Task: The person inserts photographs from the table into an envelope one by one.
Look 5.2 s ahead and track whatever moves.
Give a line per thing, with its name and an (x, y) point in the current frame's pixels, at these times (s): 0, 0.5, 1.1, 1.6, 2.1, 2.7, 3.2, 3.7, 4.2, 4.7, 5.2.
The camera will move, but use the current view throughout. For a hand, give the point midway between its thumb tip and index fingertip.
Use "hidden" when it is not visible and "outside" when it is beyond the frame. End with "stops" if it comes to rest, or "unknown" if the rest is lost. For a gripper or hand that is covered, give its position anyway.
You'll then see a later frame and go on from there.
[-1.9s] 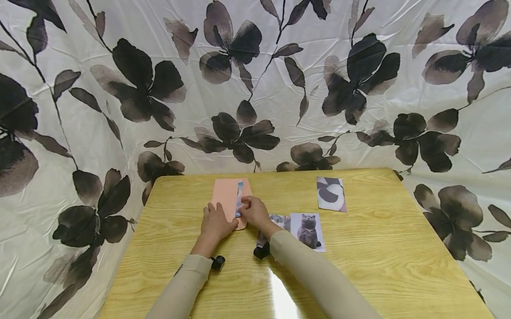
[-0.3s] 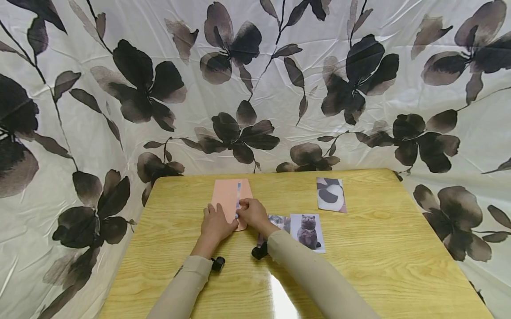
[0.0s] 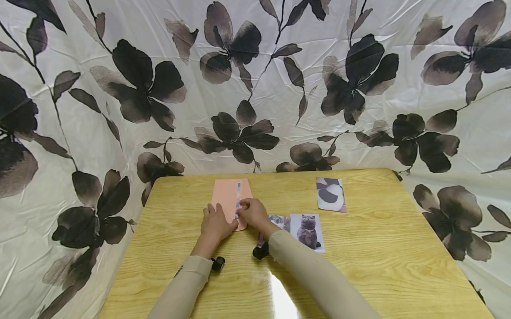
right hand: (232, 205) (234, 202) (243, 197) (258, 194) (272, 194) (296, 191) (313, 191) (327, 193) (333, 199) stops

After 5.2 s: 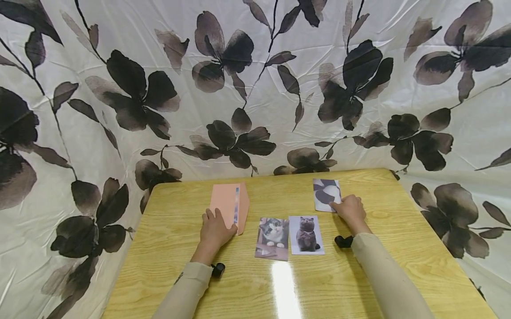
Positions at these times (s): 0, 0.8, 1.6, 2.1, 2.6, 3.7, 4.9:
black-and-white panda photograph: (327, 196) (327, 196) (324, 191) (316, 189) (306, 191) (288, 195) (261, 202)
right hand: (327, 203) (329, 199) (327, 194) (320, 192) (310, 194) (292, 197) (265, 201)

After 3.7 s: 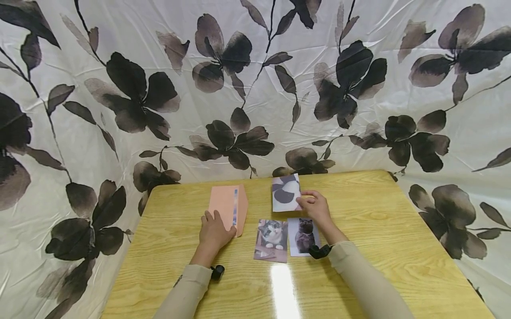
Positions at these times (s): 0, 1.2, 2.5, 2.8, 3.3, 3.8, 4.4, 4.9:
black-and-white panda photograph: (287, 193) (260, 200) (246, 203) stops
right hand: (291, 196) (264, 200) (250, 202) stops

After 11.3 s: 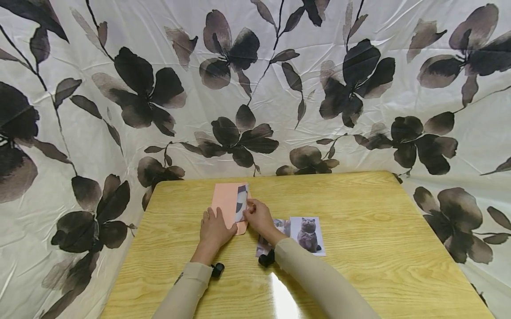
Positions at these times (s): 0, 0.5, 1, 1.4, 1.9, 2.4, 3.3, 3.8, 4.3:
right hand: (238, 204) (235, 206) (232, 206) (231, 206) (231, 208) (231, 210) (232, 209) (254, 203) (287, 205)

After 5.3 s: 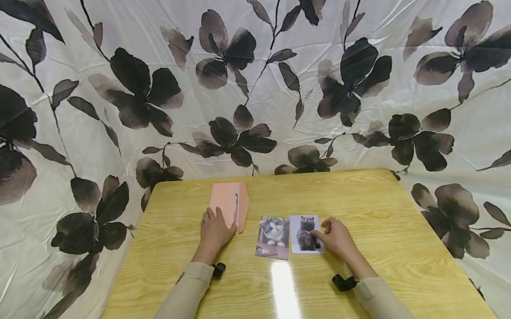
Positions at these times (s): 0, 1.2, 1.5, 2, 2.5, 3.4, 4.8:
dark gray cat photograph: (307, 234) (305, 233) (305, 233) (305, 233) (307, 232) (298, 211) (252, 201)
right hand: (309, 228) (307, 236) (307, 237) (307, 235) (310, 227) (304, 210) (257, 200)

